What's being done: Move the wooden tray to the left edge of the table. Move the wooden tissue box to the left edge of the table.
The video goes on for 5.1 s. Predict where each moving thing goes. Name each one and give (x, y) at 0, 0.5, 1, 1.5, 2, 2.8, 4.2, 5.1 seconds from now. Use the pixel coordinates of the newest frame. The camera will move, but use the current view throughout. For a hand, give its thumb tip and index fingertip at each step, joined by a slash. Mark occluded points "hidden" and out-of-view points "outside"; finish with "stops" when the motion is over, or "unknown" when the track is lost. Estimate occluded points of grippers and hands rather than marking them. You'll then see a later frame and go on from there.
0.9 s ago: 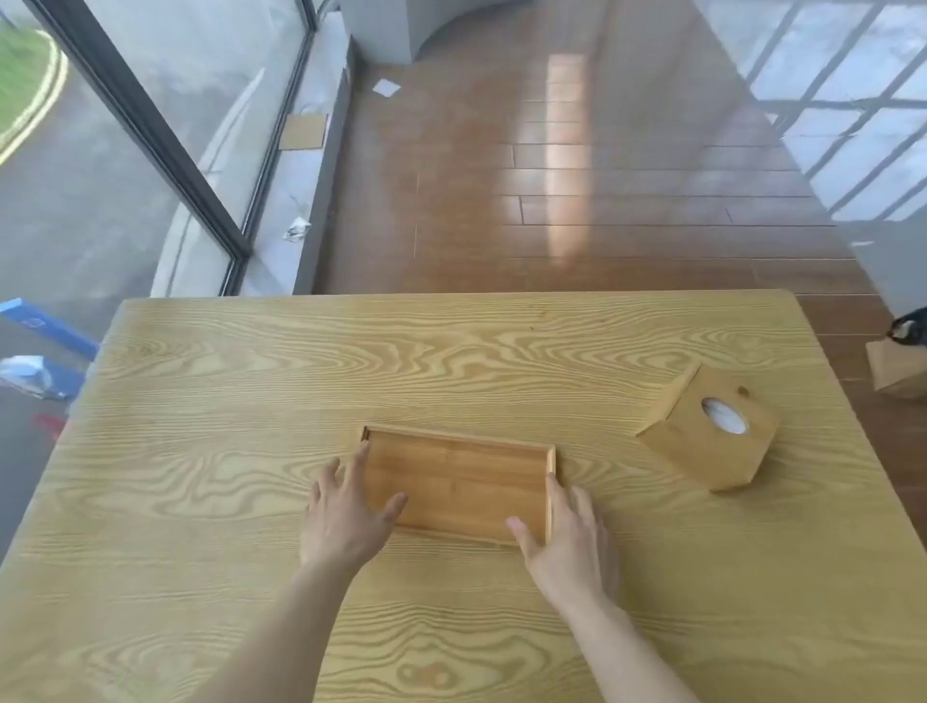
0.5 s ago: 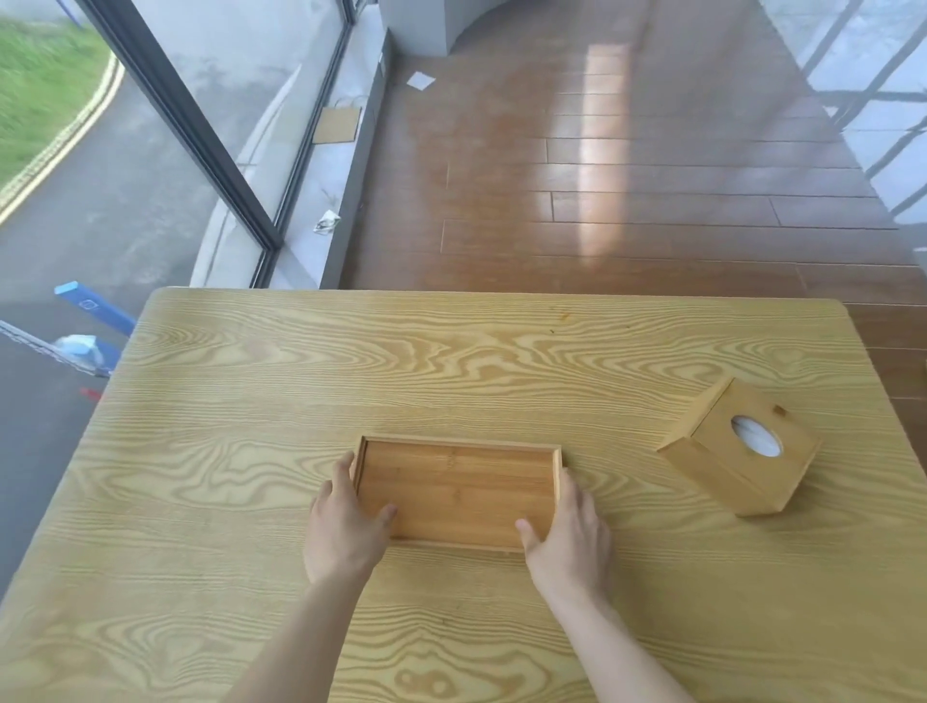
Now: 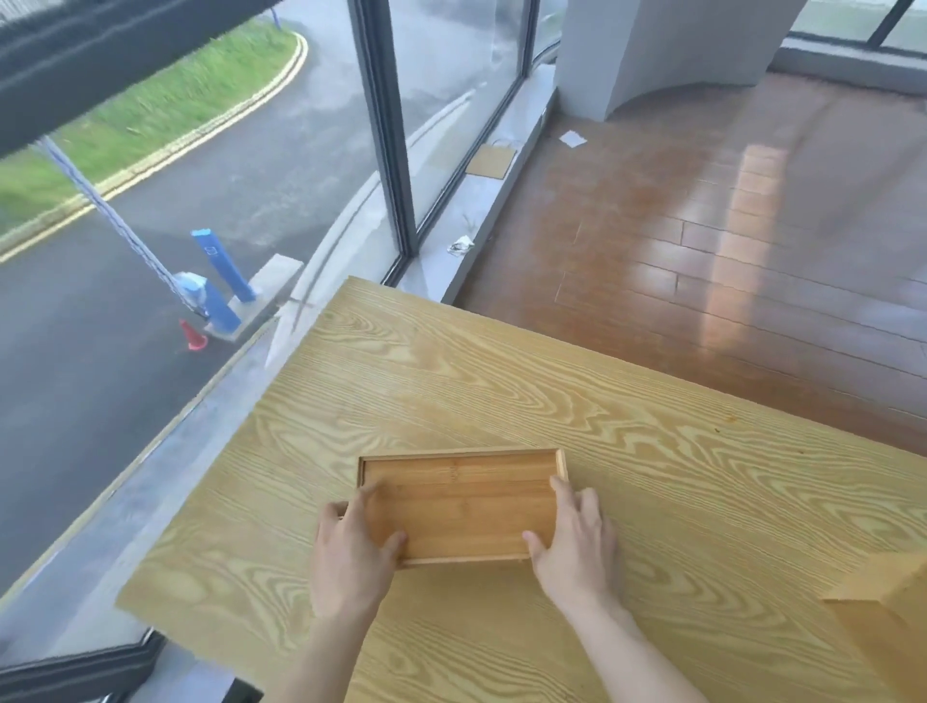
rectangular wooden tray: (462, 507) (306, 459) (282, 452) (286, 440) (282, 434) (302, 418) stops
wooden tissue box: (891, 616) hidden hidden hidden hidden hidden (895, 611) (782, 479)
left hand: (404, 535)/(375, 482) (267, 523)/(236, 503) (256, 514)/(222, 497) (290, 494)/(259, 456) (279, 488)/(253, 450) (344, 422)/(318, 369) outside/(880, 553) (789, 501)/(753, 449)
right hand: (523, 527)/(559, 469) (337, 420)/(358, 386) (295, 418)/(313, 377) (296, 461)/(296, 403) (290, 452)/(289, 395) (362, 401)/(393, 342) outside (819, 525)/(827, 509)

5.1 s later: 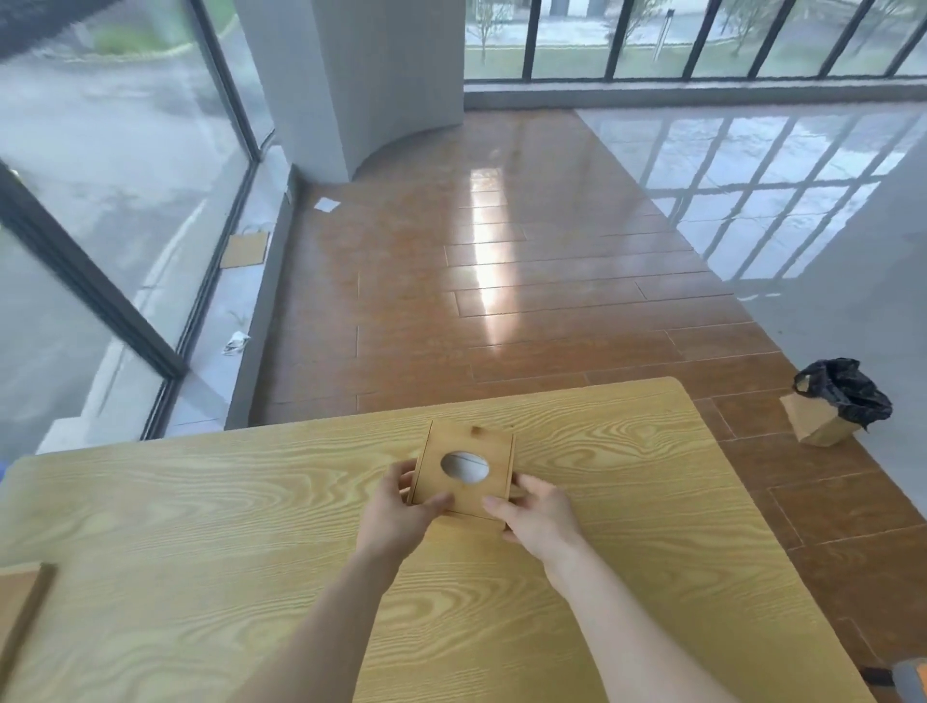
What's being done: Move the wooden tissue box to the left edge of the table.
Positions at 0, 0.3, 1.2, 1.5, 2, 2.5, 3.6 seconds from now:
wooden tissue box: (463, 473) (231, 473) outside outside outside outside outside
left hand: (451, 497)/(424, 463) (230, 500)/(209, 470) outside outside outside outside outside
right hand: (478, 505)/(487, 485) (264, 500)/(289, 475) outside outside/(9, 489) outside/(32, 471) (5, 491)/(34, 488) (28, 484)/(137, 445)

